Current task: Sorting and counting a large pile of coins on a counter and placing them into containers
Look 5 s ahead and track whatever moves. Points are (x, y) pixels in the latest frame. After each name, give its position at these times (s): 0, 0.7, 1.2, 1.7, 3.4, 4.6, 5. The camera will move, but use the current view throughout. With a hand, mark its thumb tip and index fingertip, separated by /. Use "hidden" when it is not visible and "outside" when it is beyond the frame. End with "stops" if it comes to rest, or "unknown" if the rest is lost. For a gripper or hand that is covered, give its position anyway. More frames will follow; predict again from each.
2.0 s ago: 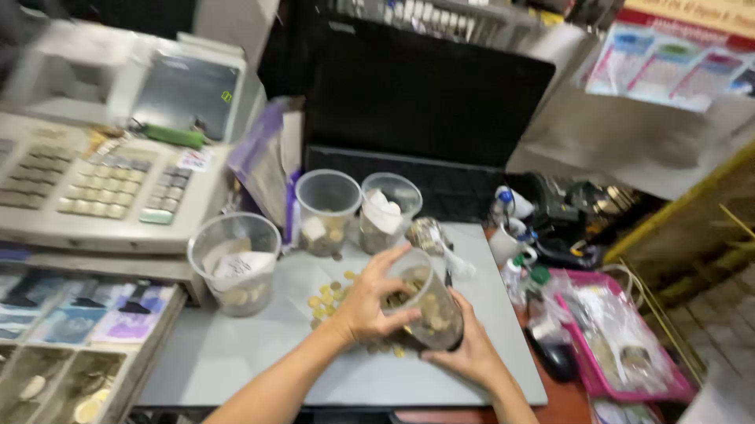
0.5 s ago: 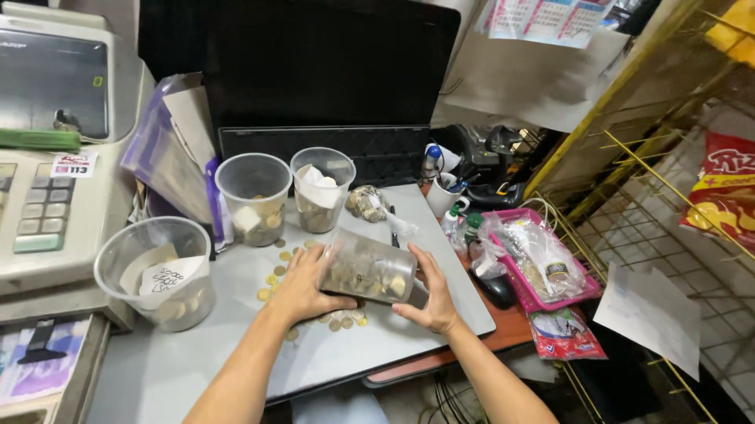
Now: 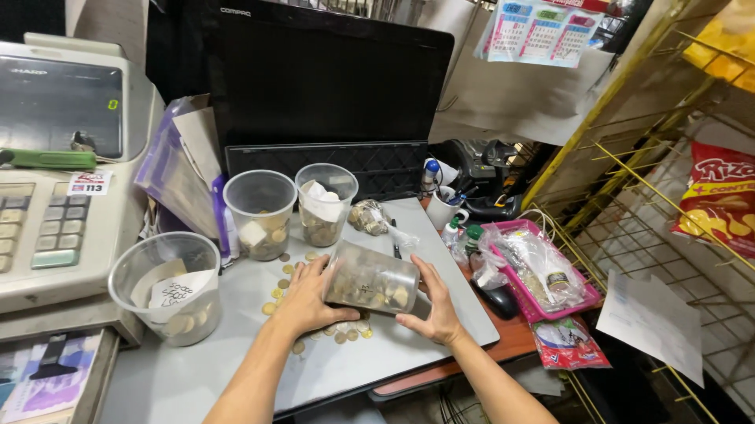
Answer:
clear plastic cup: (372, 280) (372, 279) (370, 275) (357, 260) hidden (431, 262) (431, 262)
pile of mixed coins: (369, 291) (369, 291) (368, 288) (353, 274) hidden (332, 280) (332, 280)
left hand: (364, 323)/(345, 260) (356, 316)/(343, 250) (354, 311)/(332, 254) (343, 310)/(315, 250) unknown
right hand: (396, 318)/(413, 255) (397, 316)/(413, 256) (395, 307)/(408, 246) (388, 270)/(400, 224) (459, 260)/(462, 228) unknown

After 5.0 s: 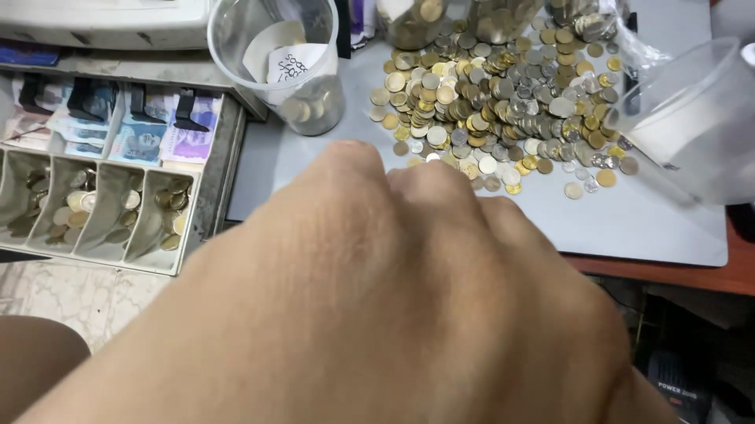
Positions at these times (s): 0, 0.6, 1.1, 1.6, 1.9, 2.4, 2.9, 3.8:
clear plastic cup: (690, 127) (690, 127) (686, 148) (593, 220) (437, 307) (446, 303) (453, 284) (454, 277)
right hand: (638, 81)/(643, 51) (670, 202)/(663, 167) (708, 158)/(631, 143) (739, 311)/(643, 303) (492, 357)/(476, 350) (498, 248)/(518, 195) (477, 269)/(497, 221) (474, 255)/(500, 203)

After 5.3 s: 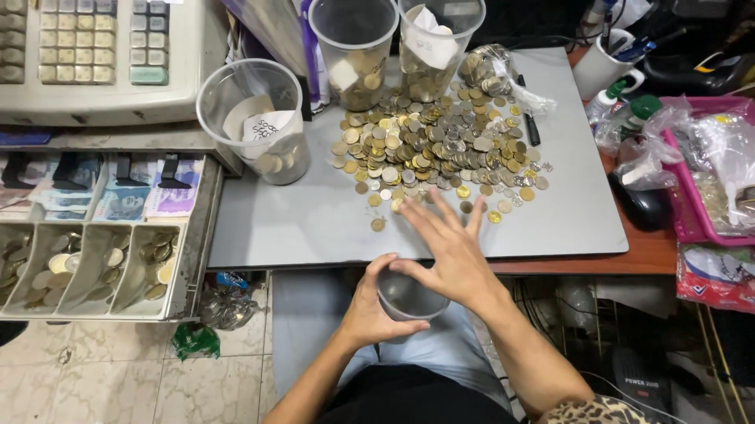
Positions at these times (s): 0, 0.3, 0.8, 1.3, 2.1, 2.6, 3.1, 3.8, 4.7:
cash register drawer: (88, 236) (88, 236) (88, 236) (88, 236) (88, 236) (88, 236) (88, 236) (82, 232) (122, 189)
left hand: (424, 327)/(392, 256) (423, 326)/(392, 256) (420, 330)/(394, 255) (420, 327)/(395, 254) (424, 327)/(395, 253) (426, 329)/(396, 254) (425, 328)/(397, 253) (405, 315)/(392, 261) (430, 318)/(415, 276)
right hand: (386, 267)/(400, 207) (413, 311)/(418, 251) (429, 281)/(429, 255) (422, 232)/(444, 186) (427, 248)/(446, 213) (439, 251)/(461, 218) (433, 256)/(453, 221) (147, 327)/(111, 301) (286, 277)/(262, 243)

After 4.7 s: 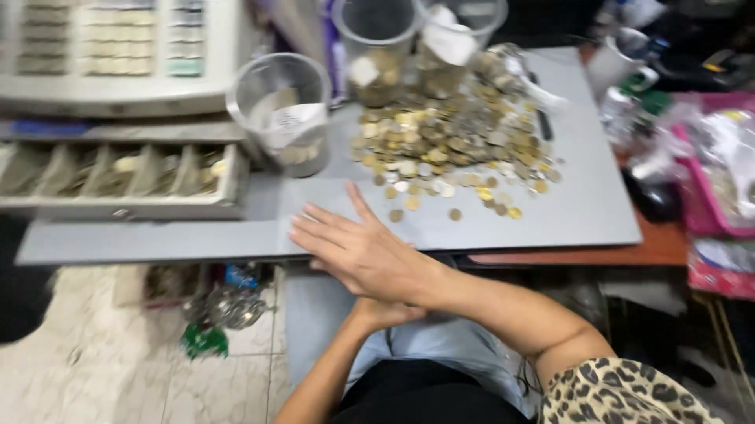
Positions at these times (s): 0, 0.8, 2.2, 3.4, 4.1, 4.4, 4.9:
left hand: (446, 309)/(429, 270) (446, 316)/(409, 248) stops
right hand: (311, 264)/(289, 231) (448, 279)/(447, 243) (446, 276)/(440, 224) (458, 215)/(471, 168) (475, 261)/(480, 233) (439, 292)/(438, 253) (439, 260)/(453, 205)

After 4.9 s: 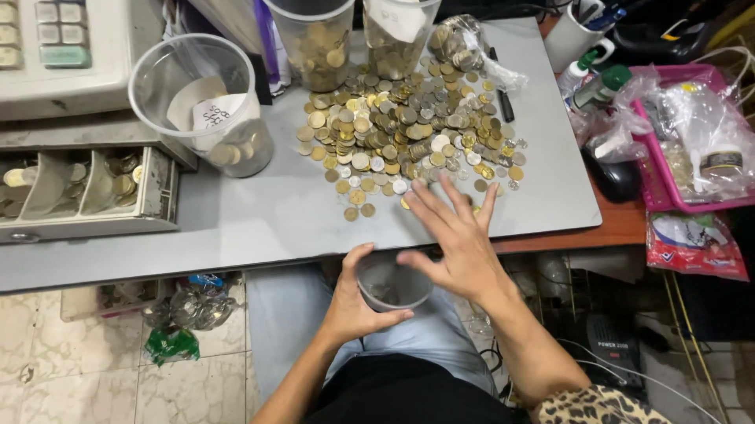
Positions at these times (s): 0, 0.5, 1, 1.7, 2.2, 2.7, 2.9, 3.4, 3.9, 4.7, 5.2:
right hand: (392, 259)/(405, 198) (412, 246)/(431, 196) (411, 257)/(427, 208) (421, 219)/(444, 167) (416, 259)/(413, 188) (414, 225)/(409, 183) (441, 173)/(414, 143) (440, 197)/(432, 176) (421, 275)/(419, 244) (434, 235)/(453, 187) (420, 262)/(435, 221)

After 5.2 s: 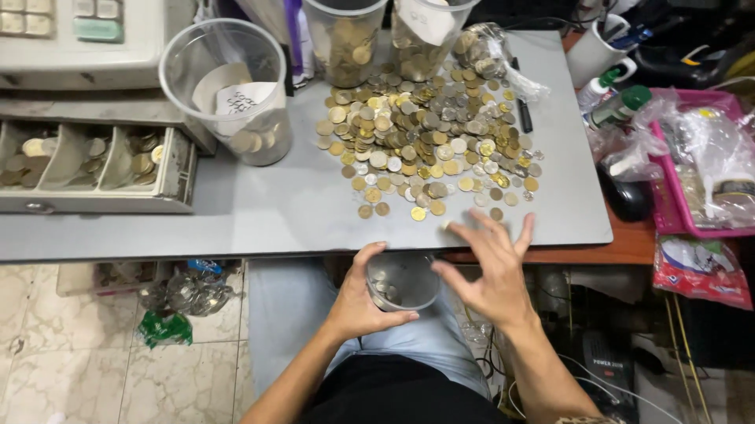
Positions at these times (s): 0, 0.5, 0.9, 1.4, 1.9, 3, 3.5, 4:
right hand: (431, 266)/(449, 226) (442, 253)/(458, 210) (458, 251)/(481, 201) (421, 258)/(448, 185) (415, 274)/(417, 245) (423, 218)/(425, 202) (418, 247)/(416, 236) (403, 253)/(412, 224)

